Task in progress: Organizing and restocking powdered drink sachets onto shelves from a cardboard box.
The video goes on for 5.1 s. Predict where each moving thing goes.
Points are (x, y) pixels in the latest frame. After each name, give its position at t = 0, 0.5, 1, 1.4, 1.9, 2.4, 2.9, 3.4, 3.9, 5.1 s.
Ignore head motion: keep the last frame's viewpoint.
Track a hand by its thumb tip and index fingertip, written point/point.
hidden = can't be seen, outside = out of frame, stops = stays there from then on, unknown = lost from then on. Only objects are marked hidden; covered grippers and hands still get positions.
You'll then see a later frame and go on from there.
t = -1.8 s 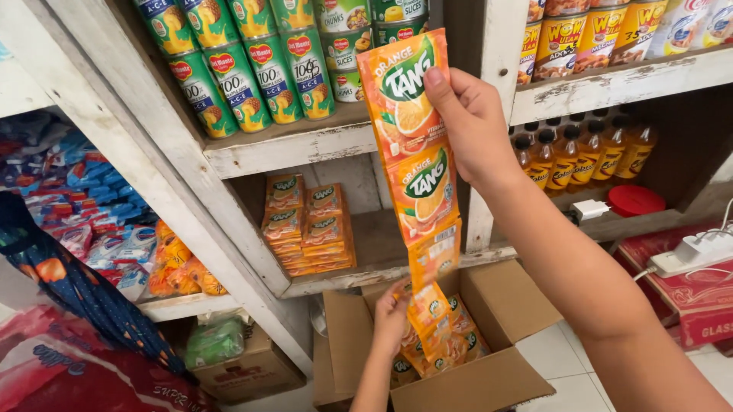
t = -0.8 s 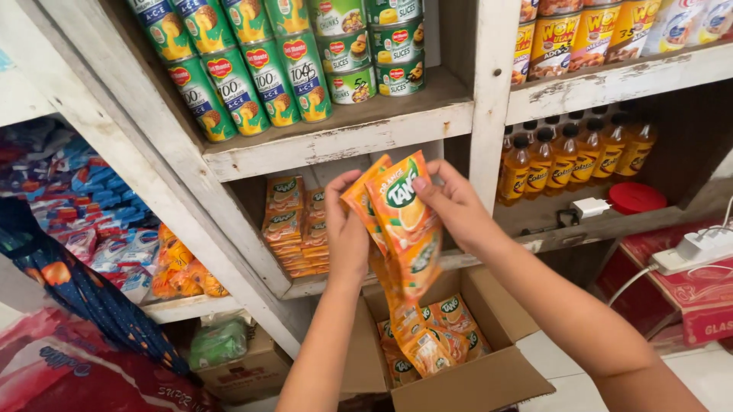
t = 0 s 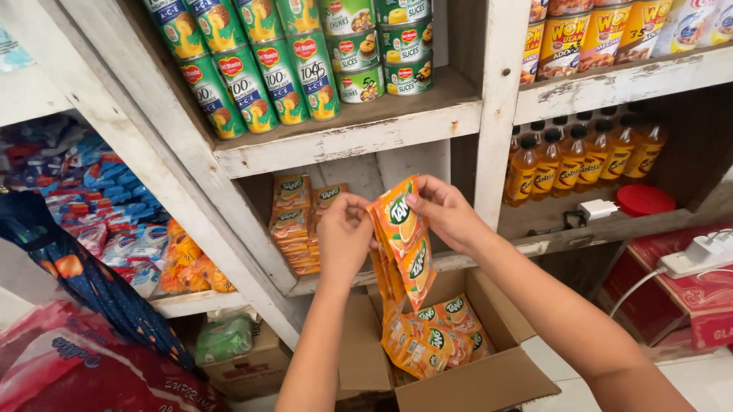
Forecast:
strip of orange Tang sachets: (405, 250) (403, 252) (400, 243) (396, 254) (401, 247) (382, 242) (386, 233) (403, 260) (407, 244) (440, 144)
left hand: (372, 211)/(370, 212) (395, 221)/(381, 212) (392, 224)/(382, 225) (378, 230)/(369, 227) (397, 240)/(382, 241) (368, 233)/(363, 232) (382, 242)/(367, 237) (393, 251)/(389, 253) (410, 263)/(405, 267) (441, 327)/(438, 313)
right hand: (410, 195)/(406, 189) (407, 204)/(407, 197) (420, 196)/(418, 196) (405, 219)/(401, 225) (415, 213)/(404, 216) (404, 245)/(400, 242) (400, 250)/(403, 240) (418, 222)/(398, 237) (416, 213)/(403, 216) (460, 100)/(438, 90)

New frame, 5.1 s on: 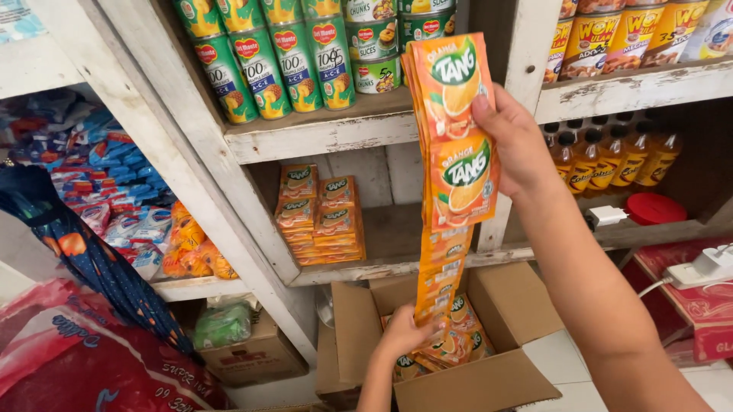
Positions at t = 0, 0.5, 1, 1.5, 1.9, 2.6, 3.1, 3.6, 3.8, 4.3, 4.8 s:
strip of orange Tang sachets: (455, 143) (454, 142) (458, 146) (461, 171) (447, 210) (441, 264) (434, 293) (422, 295) (418, 291) (418, 284) (427, 297)
left hand: (444, 324)/(442, 310) (432, 308)/(428, 313) (421, 297)/(421, 312) (409, 291)/(414, 279) (412, 286)/(419, 271) (395, 279)/(405, 258) (383, 253)/(391, 241) (386, 251)/(389, 238) (381, 252)/(378, 236) (412, 263)/(385, 250) (420, 273)/(396, 256)
right hand: (480, 100)/(458, 88) (481, 95)/(456, 84) (488, 100)/(461, 88) (486, 123)/(461, 113) (461, 170)/(440, 160) (451, 228)/(433, 218) (444, 258)/(426, 247) (429, 266)/(422, 253) (429, 259)/(420, 250) (424, 248)/(419, 242) (436, 244)/(421, 248)

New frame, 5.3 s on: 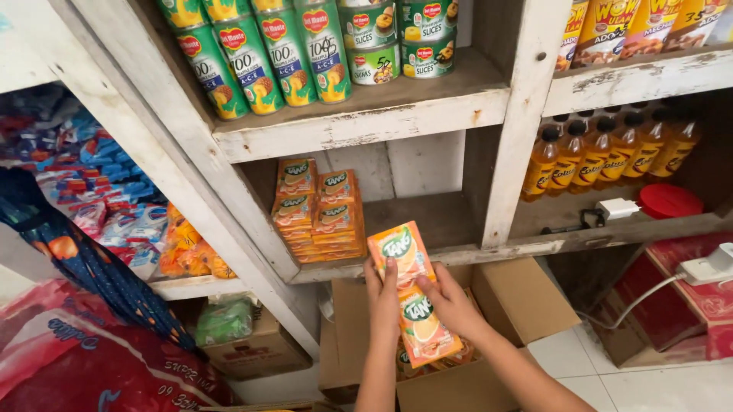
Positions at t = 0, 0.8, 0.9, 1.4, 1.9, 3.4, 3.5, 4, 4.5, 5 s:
strip of orange Tang sachets: (412, 293) (415, 312) (415, 312) (409, 304) (407, 305) (411, 305) (412, 307) (409, 307) (416, 309) (436, 310)
left hand: (389, 262)/(380, 250) (410, 280)/(387, 259) (412, 283)/(392, 261) (388, 281)/(398, 278) (393, 289)/(402, 282) (407, 290)/(395, 279) (407, 292)/(395, 277) (397, 287)/(394, 277) (420, 302)/(388, 279) (415, 289)/(399, 273)
right hand: (421, 278)/(416, 273) (419, 308)/(409, 310) (420, 310)/(407, 312) (428, 303)/(430, 289) (429, 330)/(427, 290) (427, 292)/(425, 291) (424, 283)/(418, 279) (415, 281)/(407, 273) (421, 283)/(407, 285) (425, 290)/(411, 283)

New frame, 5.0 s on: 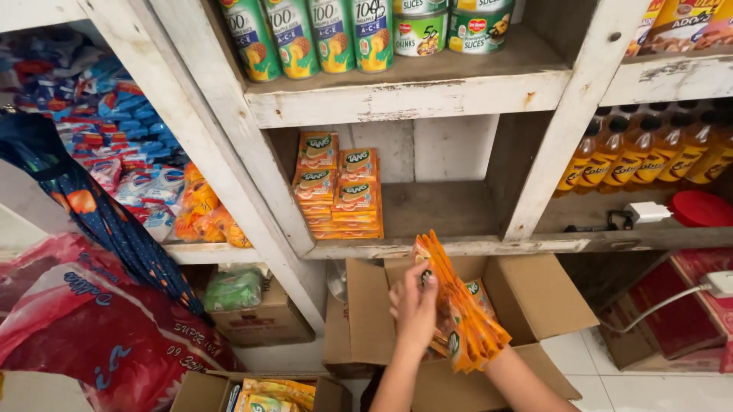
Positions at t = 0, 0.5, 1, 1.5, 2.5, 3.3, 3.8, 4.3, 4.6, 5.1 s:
strip of orange Tang sachets: (454, 304) (438, 307) (441, 313) (447, 319) (421, 287) (373, 195) (345, 176) (336, 168) stops
left hand: (436, 282)/(419, 264) (425, 283)/(420, 278) (433, 285)/(420, 274) (428, 286)/(429, 281) (397, 258)/(397, 252) (352, 177)/(352, 172) (332, 180)/(334, 154) (366, 199)/(352, 170) (364, 203)/(351, 174) (373, 201)/(360, 184)
right hand: (443, 284)/(428, 274) (438, 280)/(451, 254) (444, 278)/(440, 262) (452, 258)/(446, 247) (431, 275)/(429, 252) (386, 180)/(378, 180) (362, 168)/(358, 164) (359, 172)/(356, 166) (358, 175)/(354, 165) (365, 157)/(360, 152)

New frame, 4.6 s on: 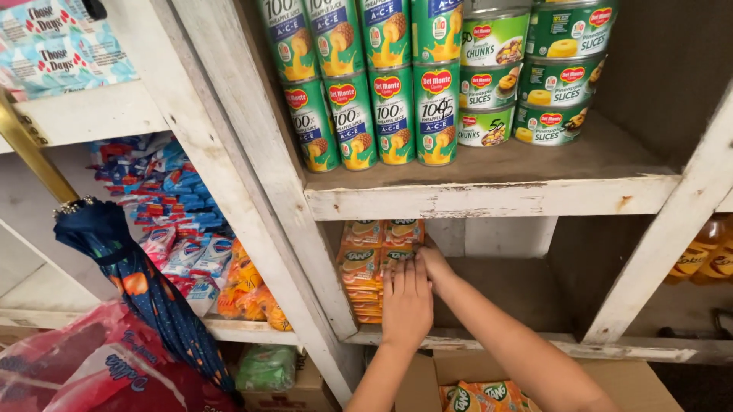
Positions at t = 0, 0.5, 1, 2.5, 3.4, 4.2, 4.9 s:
strip of orange Tang sachets: (401, 247) (404, 244) (404, 242) (421, 270) stops
strip of orange Tang sachets: hidden hidden hidden (482, 401) (479, 391) (493, 389) (491, 393)
left hand: (429, 286)/(416, 255) (438, 282)/(424, 264) (436, 285)/(425, 257) (438, 379)/(418, 358) (448, 399)/(455, 395) (485, 379)/(478, 369) (473, 374)/(462, 362)
right hand: (416, 245)/(410, 233) (425, 230)/(418, 222) (429, 242)/(422, 229) (485, 387)/(485, 382) (480, 374)/(477, 378) (531, 395)/(526, 402) outside/(504, 405)

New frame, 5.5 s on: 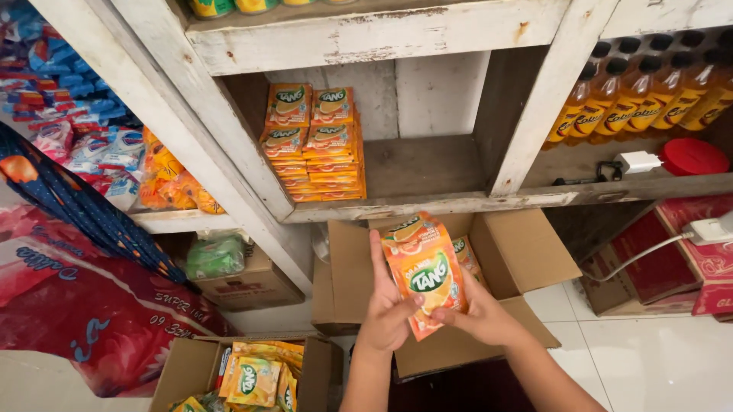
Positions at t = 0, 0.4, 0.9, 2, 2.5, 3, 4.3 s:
strip of orange Tang sachets: (424, 275) (432, 284) (434, 293) (417, 271) (408, 288) (382, 261) (406, 251)
left hand: (424, 299)/(379, 233) (427, 300)/(377, 232) (414, 277)/(364, 234) (386, 254)/(409, 243) (389, 274)/(394, 231) (360, 248)/(365, 212) (375, 207)/(381, 199)
right hand: (434, 316)/(437, 263) (448, 293)/(435, 287) (462, 281)/(439, 265) (444, 249)/(428, 255) (422, 313)/(418, 283) (436, 347)/(436, 345) (407, 194)/(408, 172)

